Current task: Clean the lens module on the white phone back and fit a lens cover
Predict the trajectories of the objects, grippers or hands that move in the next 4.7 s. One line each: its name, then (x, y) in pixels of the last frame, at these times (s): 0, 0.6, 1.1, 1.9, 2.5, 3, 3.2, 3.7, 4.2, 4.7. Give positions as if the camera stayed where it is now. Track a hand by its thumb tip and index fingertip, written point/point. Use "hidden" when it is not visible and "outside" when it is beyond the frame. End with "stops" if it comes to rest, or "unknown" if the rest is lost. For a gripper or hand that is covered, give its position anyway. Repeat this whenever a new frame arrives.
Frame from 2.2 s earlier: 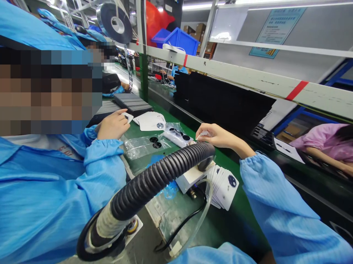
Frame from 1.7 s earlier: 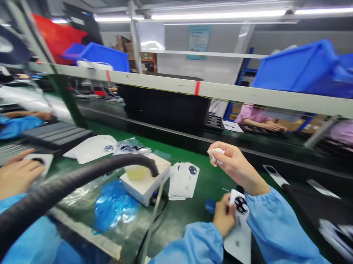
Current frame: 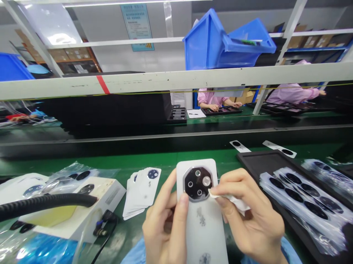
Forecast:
white phone back with lens module: (201, 220) (197, 218) (197, 225) (199, 226) (203, 228) (207, 229) (208, 230) (207, 232) (208, 233) (207, 230)
small white cleaning wipe: (231, 200) (211, 207) (232, 209) (235, 212) (244, 215) (219, 218) (220, 218) (247, 216) (249, 219) (220, 220)
left hand: (188, 192)/(177, 172) (183, 193)/(173, 174) (180, 193)/(170, 172) (181, 194)/(173, 172) (187, 195)/(177, 174) (193, 207)/(184, 185) (193, 209)/(183, 188) (192, 201)/(181, 179) (193, 200)/(182, 178) (191, 209)/(183, 186)
right hand: (221, 195)/(214, 193) (215, 202)/(196, 197) (220, 201)/(213, 204) (221, 204)/(213, 208) (227, 204)/(220, 204) (222, 206)/(201, 202) (223, 206)/(203, 207) (227, 207)/(222, 208) (230, 207)/(222, 210) (222, 205)/(202, 206)

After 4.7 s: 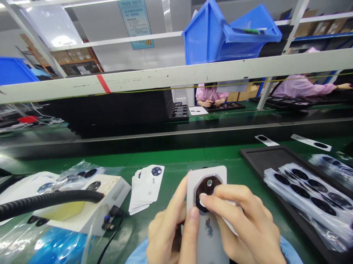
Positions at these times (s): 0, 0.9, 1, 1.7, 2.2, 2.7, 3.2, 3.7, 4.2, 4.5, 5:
white phone back with lens module: (208, 226) (204, 226) (204, 226) (202, 225) (203, 227) (202, 229) (202, 228) (203, 231) stops
small white cleaning wipe: (222, 216) (247, 218) (242, 222) (235, 219) (228, 225) (256, 223) (226, 225) (248, 221) (258, 224) (258, 225) (239, 231)
left hand: (193, 205)/(184, 182) (188, 192)/(179, 171) (189, 193)/(178, 171) (188, 194)/(175, 174) (189, 198)/(175, 176) (185, 193)/(177, 174) (189, 200)/(173, 177) (189, 196)/(175, 175) (186, 194)/(177, 174) (186, 194)/(176, 173) (188, 198)/(177, 174)
right hand: (224, 202)/(203, 202) (230, 207)/(222, 211) (225, 209)/(214, 210) (224, 206)/(212, 211) (223, 214)/(207, 217) (230, 212)/(226, 218) (224, 215)/(204, 210) (227, 212)/(220, 215) (230, 216)/(225, 223) (228, 215)/(225, 219) (223, 217)/(211, 218)

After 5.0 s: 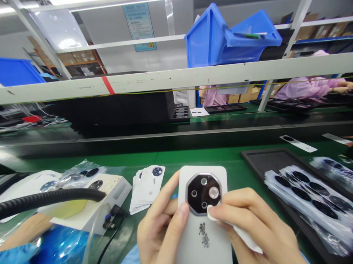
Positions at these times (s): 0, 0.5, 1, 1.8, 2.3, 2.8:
white phone back with lens module: (204, 230) (205, 230) (206, 233) (211, 232) stops
small white cleaning wipe: (238, 230) (239, 228) (261, 229) (231, 226) (225, 225) (240, 212)
left hand: (189, 196)/(179, 174) (192, 198)/(179, 176) (190, 195)/(181, 174) (197, 208)/(189, 182) unknown
right hand: (224, 215)/(211, 216) (227, 216)/(214, 219) (233, 215)/(230, 223) (223, 209)/(208, 206) (227, 213)/(206, 206) (224, 204)/(214, 205)

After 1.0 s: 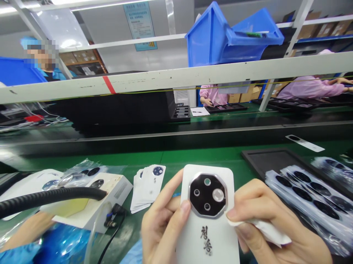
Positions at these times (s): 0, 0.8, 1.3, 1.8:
small white cleaning wipe: (262, 228) (232, 225) (226, 225) (241, 212)
left hand: (191, 194)/(182, 173) (198, 207)/(190, 181) unknown
right hand: (234, 215)/(232, 222) (224, 208)/(209, 205) (228, 212)/(207, 206) (225, 203)/(215, 204)

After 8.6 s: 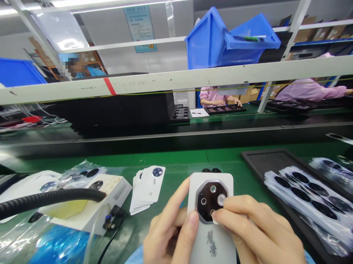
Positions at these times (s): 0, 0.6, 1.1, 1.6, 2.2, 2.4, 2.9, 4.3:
white phone back with lens module: hidden hidden (216, 220) (217, 231) stops
small white cleaning wipe: (222, 222) (258, 232) (258, 199) (231, 174) (225, 177) stops
round black lens cover: (206, 171) (206, 171) (206, 171) (206, 171) (207, 172) (207, 172) hidden (197, 177)
right hand: (235, 225)/(216, 221) (240, 217)/(233, 228) (241, 193)/(237, 196) (224, 175)/(226, 171) (220, 181)/(220, 173) (220, 180)/(221, 173) (220, 179)/(221, 174) (223, 178)/(222, 173)

